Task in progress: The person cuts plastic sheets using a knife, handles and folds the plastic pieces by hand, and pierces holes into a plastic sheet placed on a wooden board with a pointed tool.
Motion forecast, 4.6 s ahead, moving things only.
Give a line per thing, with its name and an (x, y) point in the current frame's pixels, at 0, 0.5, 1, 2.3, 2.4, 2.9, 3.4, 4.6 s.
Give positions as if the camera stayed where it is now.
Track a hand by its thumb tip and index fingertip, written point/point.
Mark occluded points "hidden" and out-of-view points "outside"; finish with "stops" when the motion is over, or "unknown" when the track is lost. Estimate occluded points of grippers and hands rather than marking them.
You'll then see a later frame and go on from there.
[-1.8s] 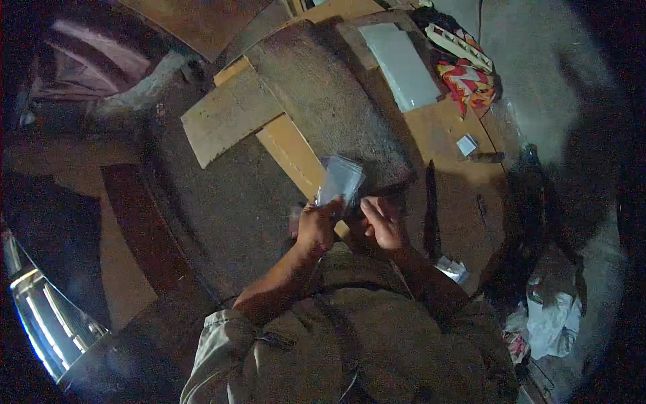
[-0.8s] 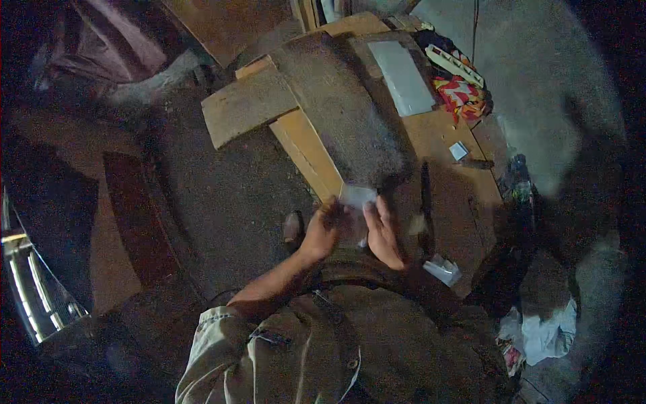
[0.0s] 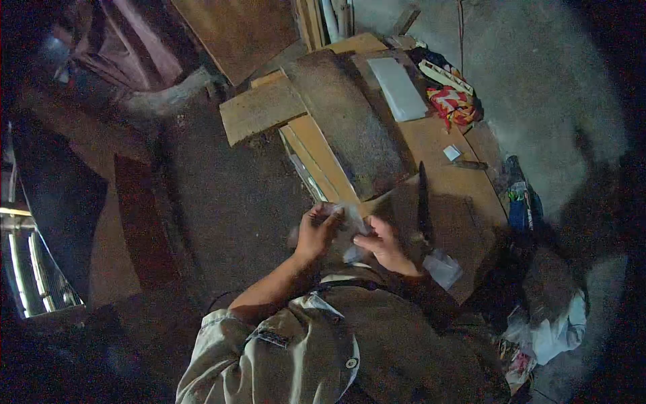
small stack of clear plastic sheets: (349, 229) (368, 228) (364, 231) (358, 213) (358, 213) (383, 175) (373, 158) (366, 197)
left hand: (339, 213)/(340, 212) (347, 227)/(347, 220) (346, 232)/(347, 223) (351, 214)/(353, 209) (349, 214)/(351, 208) (339, 215)/(342, 210) (333, 215)/(335, 211) (338, 198)/(326, 177)
right hand: (356, 241)/(355, 224) (384, 225)/(388, 220) (380, 228)/(383, 220) (366, 218)/(365, 209) (367, 217)/(367, 203) (388, 169)/(397, 153) (380, 160)/(382, 151) (371, 199)/(365, 183)

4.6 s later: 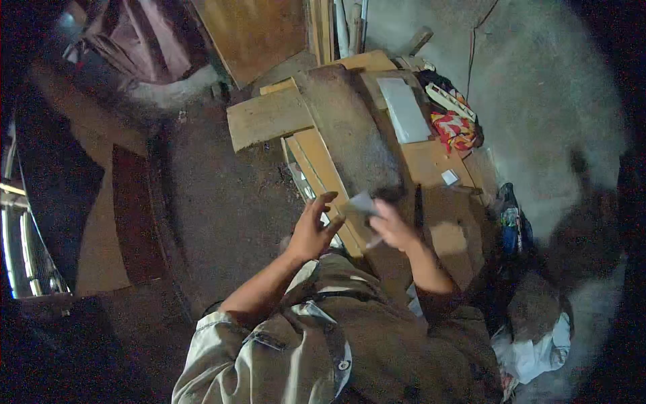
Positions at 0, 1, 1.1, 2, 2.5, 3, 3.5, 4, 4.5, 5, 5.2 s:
small stack of clear plastic sheets: (366, 215) (361, 235) (361, 245) (359, 225) (348, 243) (341, 277) (347, 294) (349, 291) (359, 246) (355, 243) (355, 241)
left hand: (341, 215)/(331, 194) (346, 234)/(347, 219) (347, 240)/(351, 223) (352, 225)/(352, 215) (351, 223)/(368, 223) (346, 266)/(369, 258) (349, 303)/(368, 303) (350, 293)/(369, 288) (346, 245)/(352, 249) (346, 242)/(346, 239) (347, 241)/(345, 227)
right hand: (371, 218)/(366, 201) (371, 231)/(375, 221) (368, 233)/(372, 223) (368, 226)/(364, 215) (358, 255)/(354, 243) (396, 263)/(397, 231) (366, 279)/(351, 256) (368, 275)/(363, 269) (371, 245)/(371, 238) (367, 237)/(368, 224) (365, 237)/(364, 225)

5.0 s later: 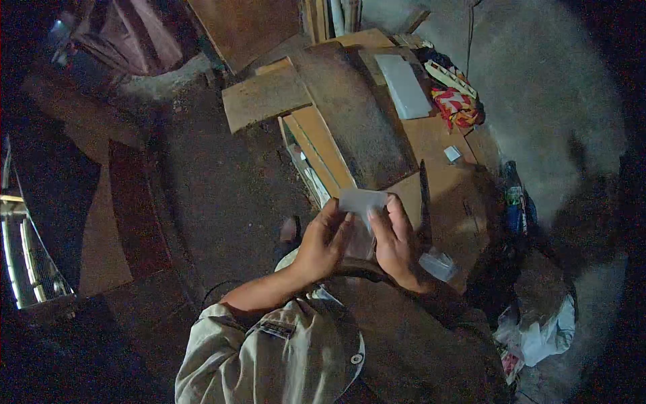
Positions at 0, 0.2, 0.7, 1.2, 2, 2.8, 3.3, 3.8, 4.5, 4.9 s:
small stack of clear plastic sheets: (361, 219) (360, 217) (360, 215) (357, 230) (339, 224) (353, 270) (354, 272) (349, 250) (353, 235) (353, 231)
left hand: (352, 218)/(352, 215) (352, 217)/(349, 202) (350, 219)/(346, 195) (364, 218)/(367, 190) (337, 203)/(360, 197) (357, 266)/(372, 255) (359, 271)/(376, 262) (357, 246)/(375, 233) (356, 217)/(370, 206) (360, 224)/(377, 210)
right hand: (373, 212)/(373, 198) (371, 212)/(370, 200) (370, 211)/(367, 194) (365, 225)/(357, 203) (373, 251)/(372, 250) (371, 252)/(355, 230) (368, 254)/(356, 233) (361, 281)/(368, 203) (355, 268)/(352, 193) (370, 217)/(373, 208)

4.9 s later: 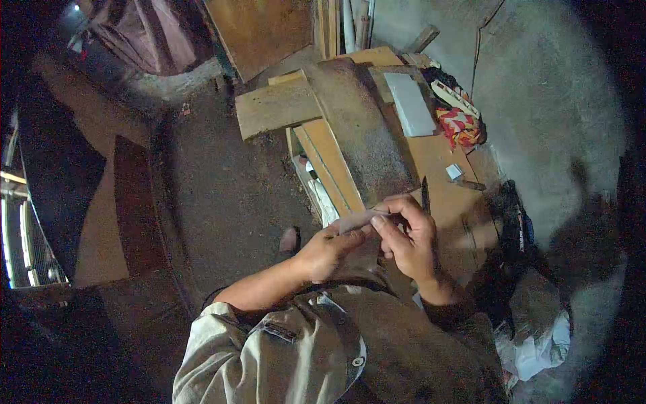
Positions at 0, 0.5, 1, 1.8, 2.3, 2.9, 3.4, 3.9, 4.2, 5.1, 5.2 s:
small stack of clear plastic sheets: (359, 237) (363, 221) (363, 217) (359, 230) (351, 226) (363, 214) (370, 221) (366, 222) (367, 237) (356, 226) (353, 225)
left hand: (367, 231)/(382, 220) (355, 214)/(364, 213) (357, 217)/(355, 198) (363, 216)/(368, 196) (354, 208)/(376, 198) (344, 209)/(351, 201) (348, 219)/(351, 207) (350, 224)/(353, 199) (351, 230)/(361, 211) (363, 208)/(380, 204) (358, 206)/(381, 204)
right hand: (377, 225)/(379, 217) (379, 211)/(380, 206) (372, 211)/(370, 200) (373, 221)/(371, 201) (362, 235)/(360, 216) (384, 220)/(385, 217) (394, 219)/(395, 210) (392, 219)/(394, 202) (371, 230)/(373, 214) (367, 229)/(362, 214) (364, 240)/(357, 226)

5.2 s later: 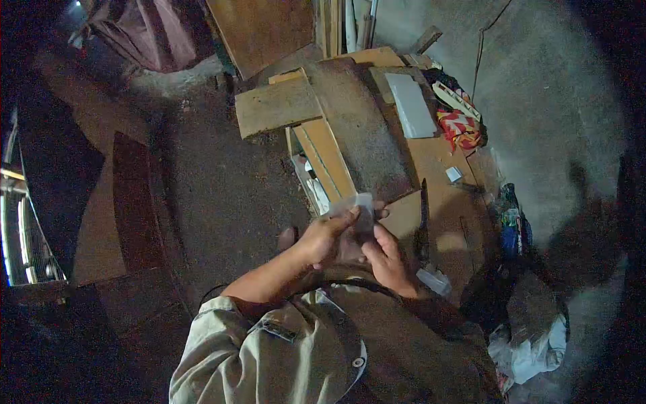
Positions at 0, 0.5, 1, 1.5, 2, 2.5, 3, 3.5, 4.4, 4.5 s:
small stack of clear plastic sheets: (352, 227) (349, 231) (354, 241) (351, 247) (351, 256) (350, 255) (357, 227) (362, 167) (358, 153) (358, 153)
left hand: (357, 209)/(380, 208) (350, 216)/(370, 217) (359, 229)/(375, 222) (355, 235)/(372, 235) (357, 245)/(373, 240) (357, 241)/(372, 240) (364, 216)/(368, 214) (354, 182)/(347, 173) (375, 195)/(368, 160) (377, 193)/(368, 160)
right hand: (362, 243)/(356, 229) (363, 276)/(375, 215) (359, 270)/(342, 219) (360, 259)/(373, 197) (368, 235)/(362, 229) (365, 229)/(364, 231) (369, 201)/(368, 204) (369, 149)/(372, 149) (364, 135)/(367, 133) (364, 134)/(367, 133)

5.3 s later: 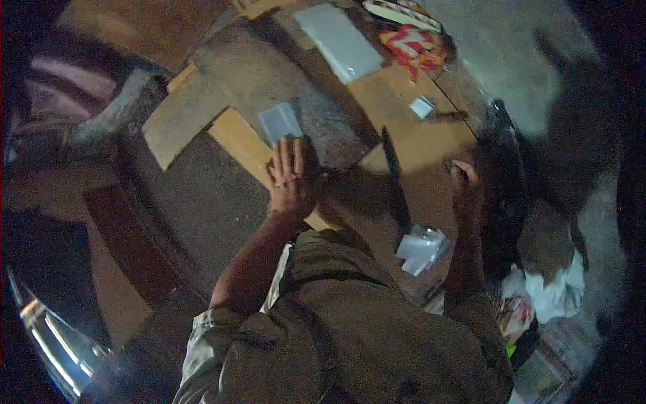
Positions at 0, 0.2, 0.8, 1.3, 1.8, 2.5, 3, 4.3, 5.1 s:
pointed tool with wooden handle: (449, 115) (449, 115) (449, 115) (442, 119) (450, 124) (305, 145) (299, 136) stops
left hand: (326, 176)/(298, 140) (325, 177)/(300, 142) (326, 178)/(303, 143) (324, 178)/(301, 143) (323, 177)/(297, 141) (307, 176)/(294, 142) stops
right hand: (453, 173)/(457, 163) (481, 197)/(480, 191) (467, 206)/(468, 197) (448, 133)/(446, 113) (451, 140)/(447, 123) (295, 147)/(289, 128) (293, 134)/(285, 115) (293, 140)/(284, 118) (293, 139)/(285, 119)

